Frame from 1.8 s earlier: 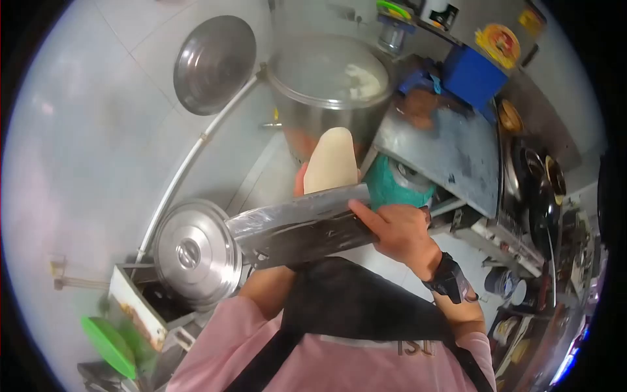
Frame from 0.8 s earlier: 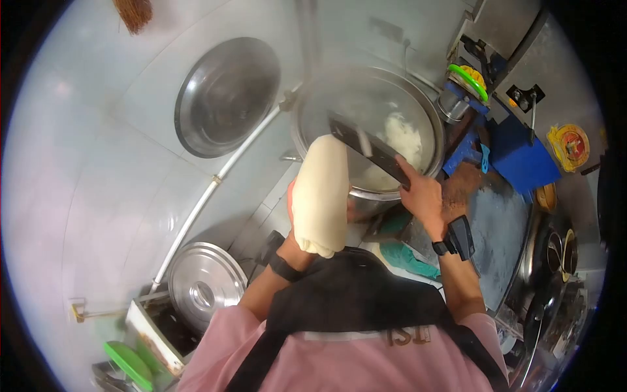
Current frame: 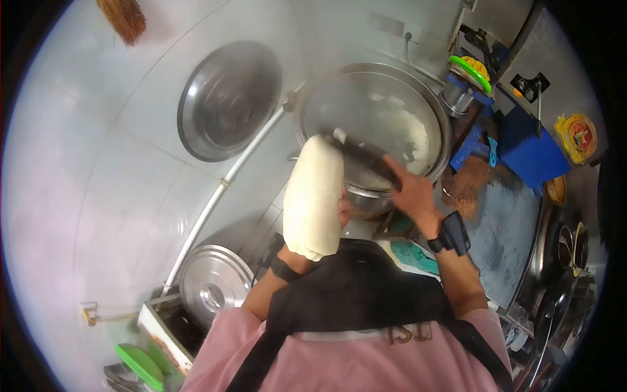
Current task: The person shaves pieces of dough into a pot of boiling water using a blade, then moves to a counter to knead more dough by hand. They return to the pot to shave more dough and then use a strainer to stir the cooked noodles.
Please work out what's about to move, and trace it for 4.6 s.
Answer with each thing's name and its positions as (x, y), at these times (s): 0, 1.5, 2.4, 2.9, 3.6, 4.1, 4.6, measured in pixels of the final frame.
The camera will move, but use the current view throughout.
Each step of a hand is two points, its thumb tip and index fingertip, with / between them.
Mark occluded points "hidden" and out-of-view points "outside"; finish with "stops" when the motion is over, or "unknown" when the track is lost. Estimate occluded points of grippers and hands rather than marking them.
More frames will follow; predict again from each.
pale log of dough: (313, 198) (333, 169) (320, 174) (321, 234) (324, 227) (336, 171) (326, 221)
steel cleaver: (361, 157) (308, 216) (294, 234) (334, 199) (342, 195) (311, 221) (337, 191)
left hand: (313, 189)/(333, 180) (325, 195)/(325, 178) (314, 196)/(336, 189) (323, 196)/(345, 191) (331, 203)/(345, 195) (309, 184)/(329, 176) (309, 181)/(332, 182)
right hand: (396, 192)/(384, 159) (384, 217)/(365, 187) (374, 229)/(353, 197) (390, 222)/(374, 187) (399, 217)/(389, 182) (387, 220)/(369, 191) (395, 211)/(378, 180)

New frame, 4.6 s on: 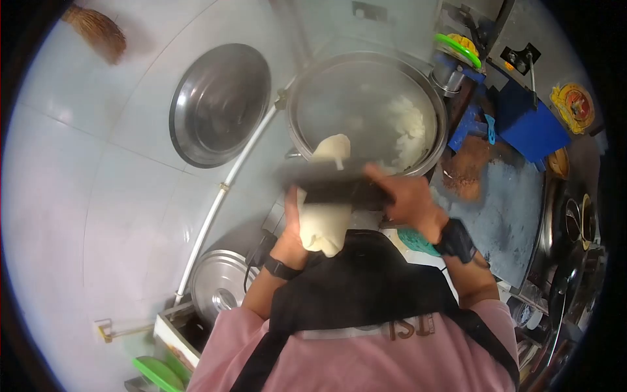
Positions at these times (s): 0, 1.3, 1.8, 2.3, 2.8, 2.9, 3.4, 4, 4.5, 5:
pale log of dough: (324, 216) (319, 194) (308, 188) (306, 187) (312, 184) (313, 183) (314, 215) (318, 192) (323, 190) (326, 195)
steel cleaver: (333, 184) (354, 162) (366, 140) (366, 142) (370, 137) (366, 140) (332, 181) (348, 167) (369, 159) (392, 143)
left hand: (303, 177)/(326, 176) (295, 174)/(315, 170) (316, 179)/(323, 174) (309, 175)/(329, 165) (311, 173)/(327, 165) (313, 171)/(329, 164) (312, 178)/(328, 174) (325, 186)/(334, 178) (336, 193)/(340, 181) (325, 182)/(328, 180)
right hand: (394, 199)/(374, 169) (393, 198)/(375, 164) (398, 190)/(391, 156) (397, 187)/(394, 157) (396, 192)/(394, 153) (402, 192)/(402, 154) (384, 204)/(376, 165) (391, 197)/(380, 161) (403, 194)/(397, 159) (418, 195)/(411, 163)

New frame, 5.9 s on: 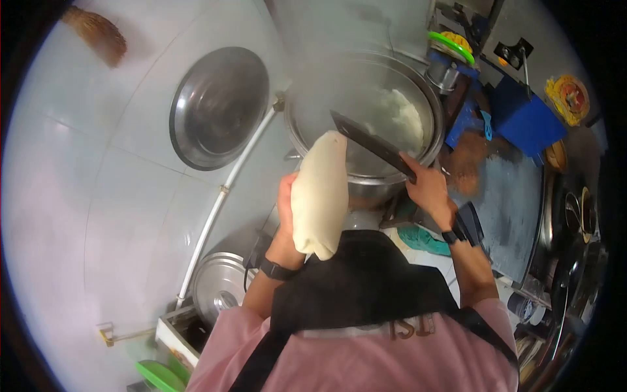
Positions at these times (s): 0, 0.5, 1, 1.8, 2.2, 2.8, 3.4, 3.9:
pale log of dough: (320, 195) (319, 196) (325, 198) (316, 187) (308, 186) (307, 187) (315, 182) (322, 180)
steel cleaver: (370, 142) (352, 161) (341, 165) (368, 142) (359, 152) (354, 165) (379, 138) (376, 140)
left hand: (298, 174)/(315, 176) (293, 169)/(312, 167) (300, 163)/(318, 160) (314, 174)/(318, 171) (314, 179)/(325, 170) (311, 177)/(325, 171) (331, 183)/(332, 170) (297, 167)/(311, 165)
right hand: (404, 189)/(395, 154) (395, 191)/(385, 156) (400, 190)/(385, 154) (404, 183)/(398, 151) (396, 192)/(387, 155) (391, 194)/(381, 161) (410, 187)/(405, 152) (412, 186)/(407, 152)

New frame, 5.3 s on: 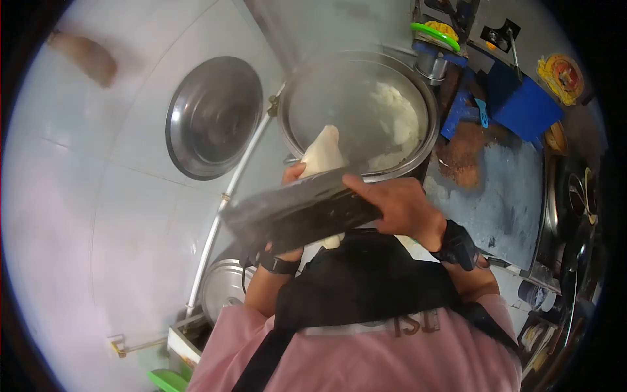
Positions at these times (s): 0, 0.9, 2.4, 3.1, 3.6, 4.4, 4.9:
pale log of dough: (321, 158) (316, 161) (320, 149) (319, 194) (319, 158) (302, 182) (308, 165)
steel cleaver: (299, 212) (294, 222) (315, 191) (346, 160) (306, 209) (365, 133) (387, 125)
left hand: (298, 170)/(317, 162) (294, 170)/(295, 166) (306, 170)/(306, 161) (296, 165)/(309, 163) (301, 177)/(308, 169) (274, 170)/(299, 162) (274, 165)/(291, 135)
right hand: (384, 202)/(361, 168) (378, 211)/(352, 177) (387, 192)/(364, 161) (397, 185)/(386, 151) (380, 210)/(362, 174) (402, 178)/(395, 149) (361, 185)/(364, 183)

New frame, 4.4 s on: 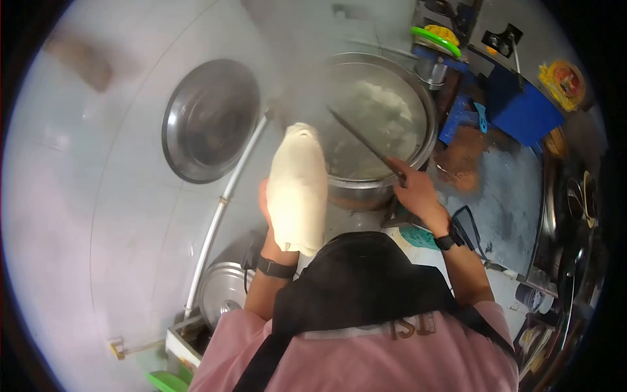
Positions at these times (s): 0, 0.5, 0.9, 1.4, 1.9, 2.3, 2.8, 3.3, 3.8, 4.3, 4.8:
pale log of dough: (298, 190) (303, 176) (301, 177) (317, 189) (311, 172) (308, 152) (315, 151) (315, 145) (307, 182) (308, 192) (311, 165)
steel cleaver: (362, 140) (384, 134) (320, 231) (294, 258) (290, 237) (307, 193) (292, 208) (326, 175) (355, 150) (344, 162) (305, 212)
left hand: (270, 178)/(295, 170) (269, 175)/(286, 145) (272, 175)/(301, 162) (298, 189)/(321, 171) (293, 179)/(314, 165) (298, 167)/(308, 157) (301, 167)/(317, 157) (299, 164)/(313, 157) (289, 169)/(310, 160) (281, 168)/(302, 160) (291, 168)/(310, 162)
right hand: (399, 186)/(393, 156) (357, 194)/(360, 193) (373, 240)/(359, 206) (372, 247)/(341, 225) (375, 218)/(348, 185) (371, 204)/(350, 169) (376, 201)/(351, 166) (383, 195)/(362, 162) (396, 189)/(383, 154) (396, 196)/(382, 156) (380, 217)/(355, 183)

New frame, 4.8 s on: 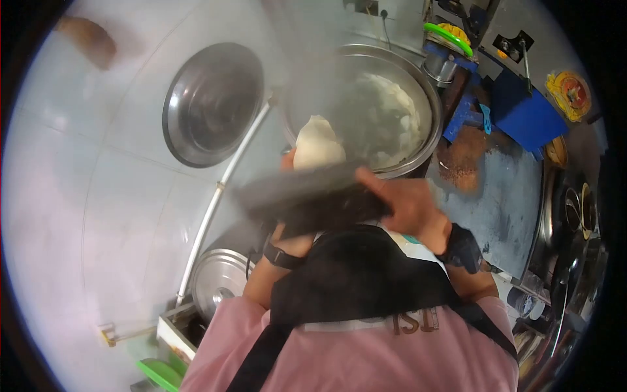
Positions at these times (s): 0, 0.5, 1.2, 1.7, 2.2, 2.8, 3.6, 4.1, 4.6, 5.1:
pale log of dough: (318, 150) (321, 151) (322, 139) (327, 148) (327, 206) (329, 189) (327, 178) (334, 185) (334, 142) (321, 179)
steel cleaver: (309, 199) (301, 210) (329, 176) (299, 205) (339, 172) (362, 155) (375, 136) (356, 150) (320, 190) (355, 158)
left hand: (297, 152)/(317, 147) (302, 149)/(324, 145) (296, 158)/(313, 149) (310, 156)/(317, 147) (297, 160)/(309, 152) (302, 163)/(313, 149) (303, 154)/(317, 140) (306, 156)/(321, 145) (284, 167)/(298, 155) (295, 154)/(314, 147)
right hand: (385, 208)/(362, 171) (390, 211)/(362, 173) (390, 199)/(375, 160) (383, 209)/(359, 172) (397, 197)/(381, 156) (415, 194)/(405, 155) (418, 180)/(410, 145) (408, 185)/(396, 146) (394, 206)/(377, 166) (406, 190)/(395, 152)

